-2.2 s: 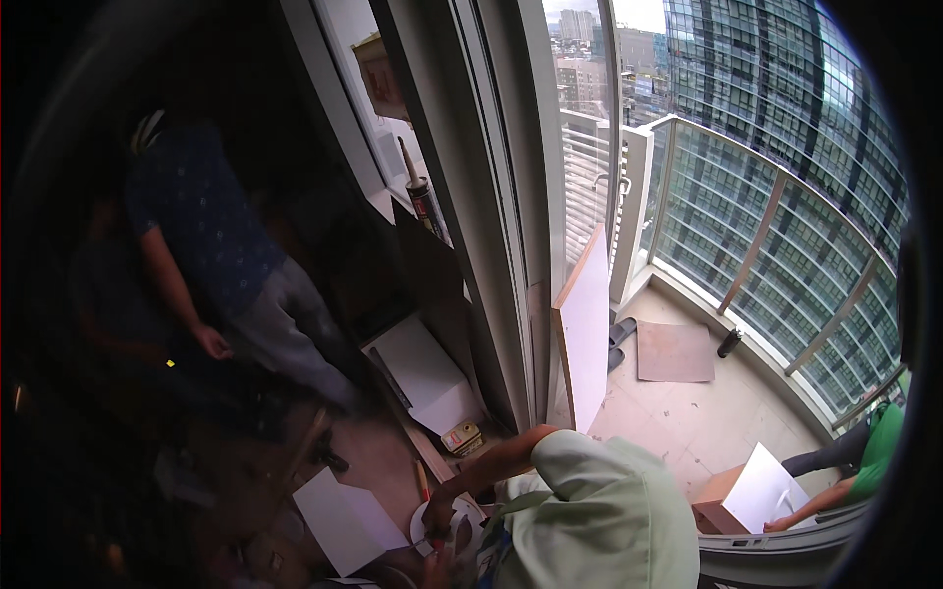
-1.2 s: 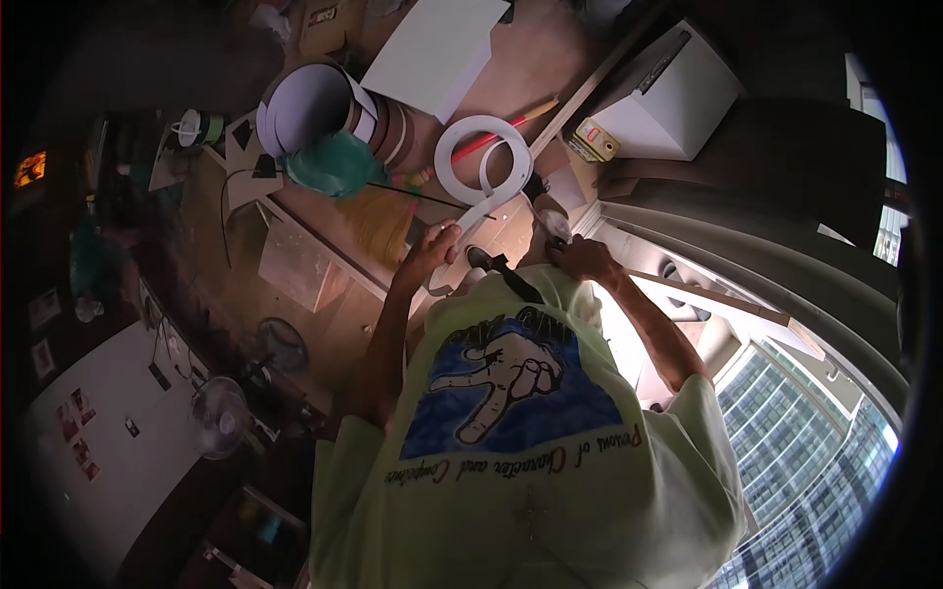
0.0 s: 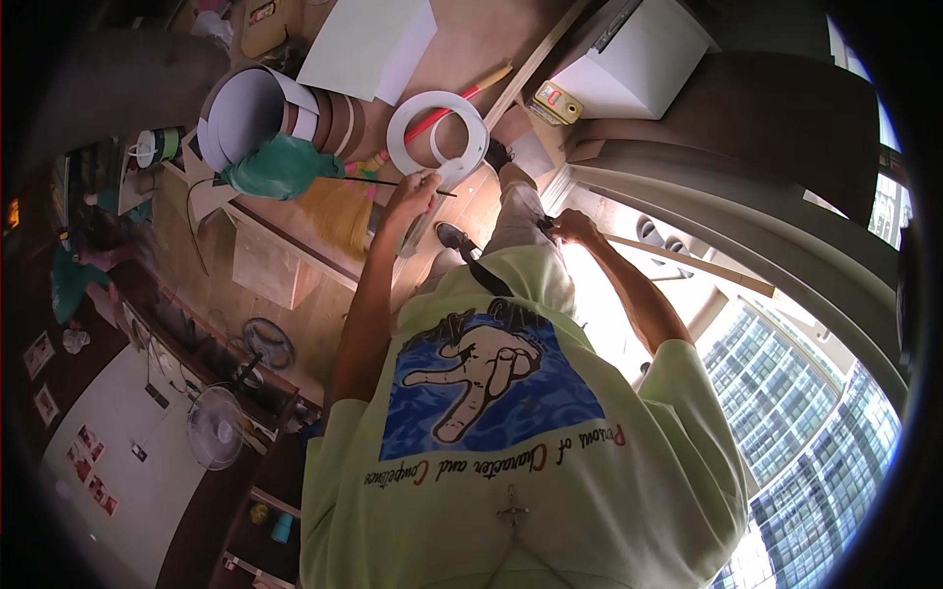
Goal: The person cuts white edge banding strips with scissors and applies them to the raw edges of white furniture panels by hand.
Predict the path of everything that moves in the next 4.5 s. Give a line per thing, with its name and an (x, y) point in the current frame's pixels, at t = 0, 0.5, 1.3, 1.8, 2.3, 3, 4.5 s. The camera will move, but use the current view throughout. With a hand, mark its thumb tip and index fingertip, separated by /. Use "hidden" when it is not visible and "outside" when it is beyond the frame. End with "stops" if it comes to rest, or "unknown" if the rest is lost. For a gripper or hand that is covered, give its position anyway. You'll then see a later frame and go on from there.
black-handled scissors: (547, 224) (468, 211) (430, 236) (434, 241) (435, 243) (431, 237) (409, 211)
long white edge banding strip: hidden hidden hidden hidden hidden (391, 305) (355, 225)
left hand: (437, 176)/(444, 182) (400, 236)/(405, 235) (398, 251)/(403, 252) (407, 256)/(411, 257) (406, 258)/(411, 257) (389, 251)/(396, 251) (396, 226)/(396, 220)
right hand: (549, 235)/(555, 229) (479, 234)/(475, 231) (443, 248)/(453, 263) (448, 256)/(459, 270) (447, 258)/(460, 268) (439, 254)/(455, 255) (424, 221)/(426, 215)

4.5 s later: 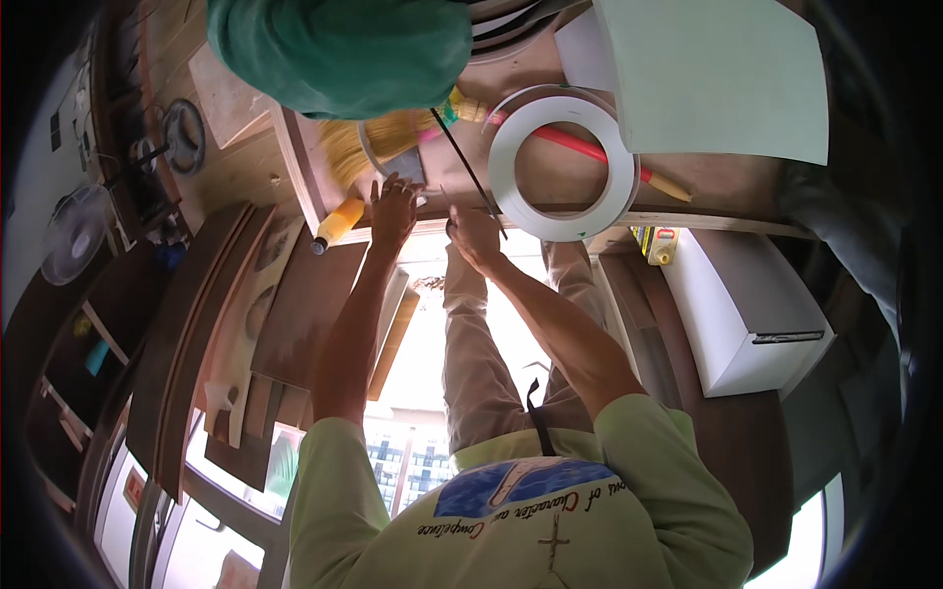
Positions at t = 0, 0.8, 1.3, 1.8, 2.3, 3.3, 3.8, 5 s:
left hand: (415, 194)/(421, 185) (462, 237)/(470, 224) (553, 171)/(556, 164) (541, 174)/(551, 173) (680, 211)/(692, 199) (644, 154)/(649, 163) (641, 156)/(643, 163) (444, 359)/(442, 350)
right hand: (450, 223)/(458, 220) (634, 125)/(640, 119) (629, 140)/(629, 141) (603, 274)/(593, 270) (704, 40)/(669, 17) outside outside (460, 234)/(472, 226)

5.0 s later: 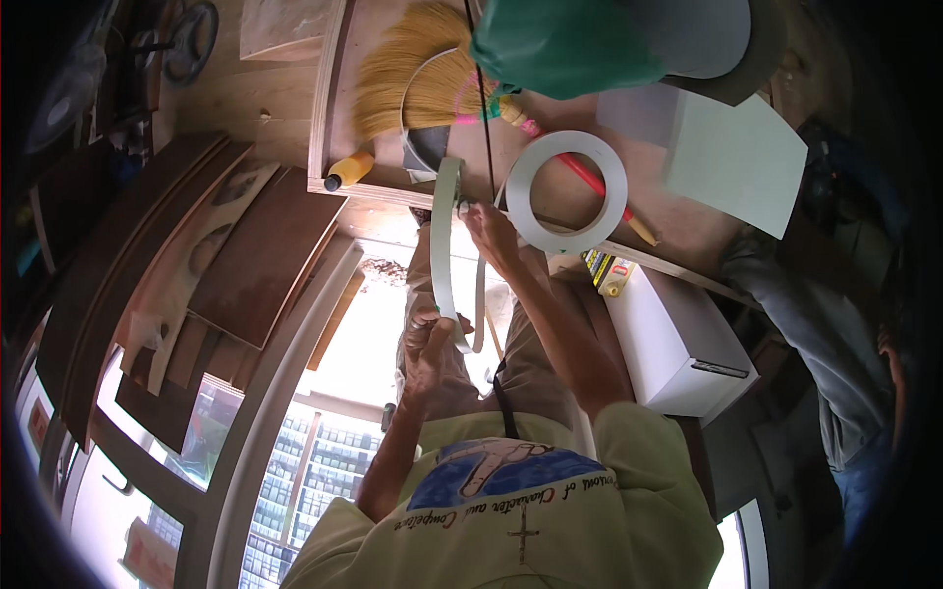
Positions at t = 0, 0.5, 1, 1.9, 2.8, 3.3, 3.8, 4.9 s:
black-handled scissors: (463, 203) (457, 194) (474, 217) (539, 283) (537, 282) (533, 277) (531, 258) (544, 189)
short white edge banding strip: hidden hidden hidden hidden hidden hidden (482, 251) (445, 259)
left hand: (448, 323)/(449, 314) (413, 305)/(415, 299) (402, 275)/(407, 269) (490, 255)/(479, 220) (493, 266)/(501, 269) (485, 254)/(491, 262) (482, 233)/(486, 242) (405, 226)/(433, 210)
right hand: (464, 217)/(476, 214) (457, 211)/(477, 206) (474, 221)/(484, 216) (541, 296)/(542, 289) (540, 296)/(539, 291) (533, 287)/(536, 286) (534, 270)/(540, 270) (509, 162)/(507, 148)

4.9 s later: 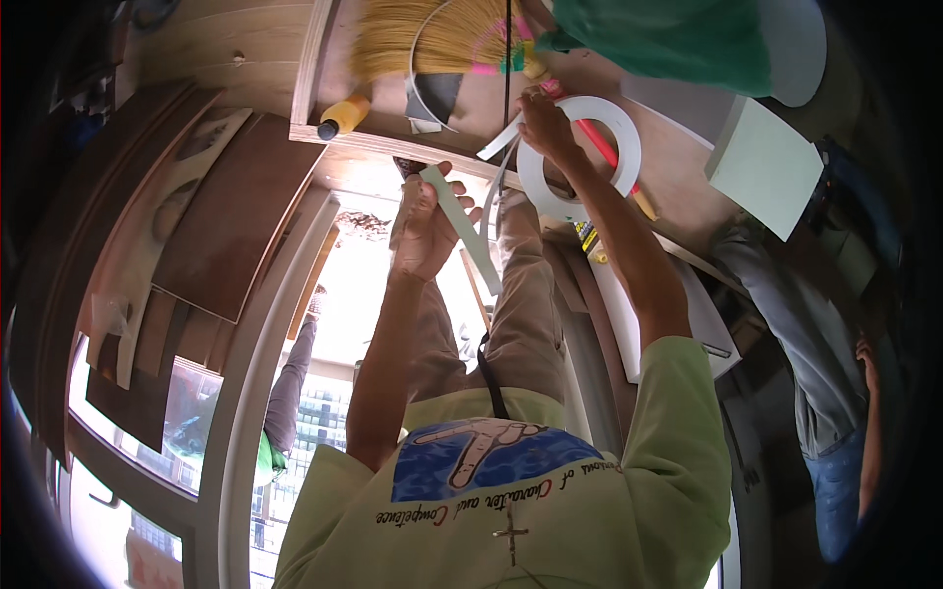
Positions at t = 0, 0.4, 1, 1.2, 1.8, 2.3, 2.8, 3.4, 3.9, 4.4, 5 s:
black-handled scissors: (554, 152) (574, 172) (574, 172) (574, 172) (574, 172) (574, 172) (574, 172) (574, 175) (555, 300) (533, 294) (531, 298)
short white edge banding strip: (463, 225) (474, 227) (498, 209) (504, 216) (469, 210) (470, 215) (502, 262) (515, 261) (525, 250) (516, 260) (507, 266)
left hand: (420, 186)/(447, 168) (426, 190)/(448, 166) (467, 189)/(477, 163) (474, 190)/(475, 157) (409, 180)/(407, 153) (403, 174)/(402, 149) (507, 266)/(493, 281) (497, 270)/(497, 271) (501, 261)/(483, 280) (504, 268)/(497, 278) (503, 269)/(495, 278)
right hand: (520, 120)/(519, 106) (539, 129)/(542, 121) (523, 228)/(522, 220) (526, 234)/(521, 228) (518, 246)/(513, 250) (513, 247)/(510, 248) (514, 257)/(512, 258) (568, 184)/(578, 181) (549, 315)/(551, 321) (528, 302)/(527, 309) (524, 307)/(524, 310)

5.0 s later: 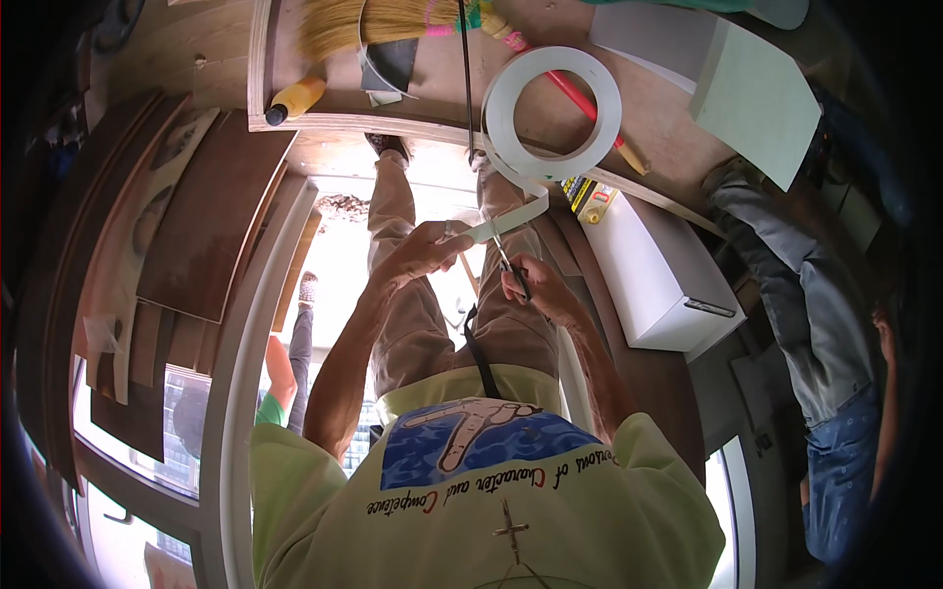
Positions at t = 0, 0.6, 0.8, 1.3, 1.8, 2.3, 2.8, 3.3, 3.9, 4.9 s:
black-handled scissors: (508, 265) (518, 219) (510, 162) (534, 148) (550, 115) (515, 103) (503, 104) stops
long white edge banding strip: (361, 32) (361, 32) (361, 32) (361, 32) (361, 32) (361, 32) outside (262, 200) (145, 203) (123, 516)
short white edge banding strip: (480, 233) (447, 211) (413, 194) (366, 210) (337, 222) (331, 231) (324, 220) (297, 160) hidden hidden
left hand: (475, 237)/(469, 247) (445, 216)/(451, 224) (411, 205)/(418, 208) (365, 216)/(376, 217) (337, 229)/(344, 228) (331, 236)/(338, 236) (322, 234)/(332, 227) (291, 155)/(308, 135) (265, 206)/(259, 163) (126, 521)/(107, 522)
right hand: (502, 275)/(504, 279) (507, 227)/(517, 228) (500, 173)/(522, 170) (524, 154)/(541, 164) (539, 118)/(552, 131) (512, 114)/(524, 117) (392, 67)/(406, 56) (347, 249)/(353, 229) (361, 280)/(356, 273) (257, 390)/(289, 378)

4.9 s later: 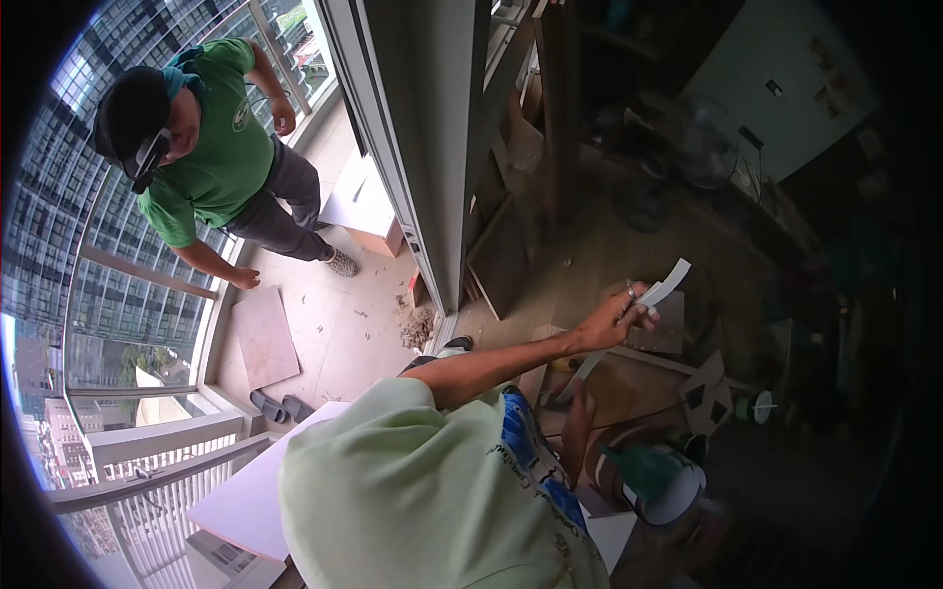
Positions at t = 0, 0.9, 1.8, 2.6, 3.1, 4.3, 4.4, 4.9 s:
long white edge banding strip: (641, 303) (596, 207) (633, 334) (632, 407) (649, 429) (682, 359) (684, 363) (677, 373)
left hand: (643, 310)/(655, 305) (581, 217)/(592, 217) (597, 342)/(616, 339) (612, 411)/(607, 414) (630, 423)/(623, 425) (665, 355)/(656, 359) (666, 360)/(657, 363) (660, 363)/(651, 362)
right hand: (581, 382)/(565, 389) (543, 299)/(533, 301) (644, 331)/(648, 311) (649, 409)/(649, 399) (668, 432)/(666, 421) (686, 371)/(690, 370) (689, 378)/(690, 377) (678, 385)/(675, 386)

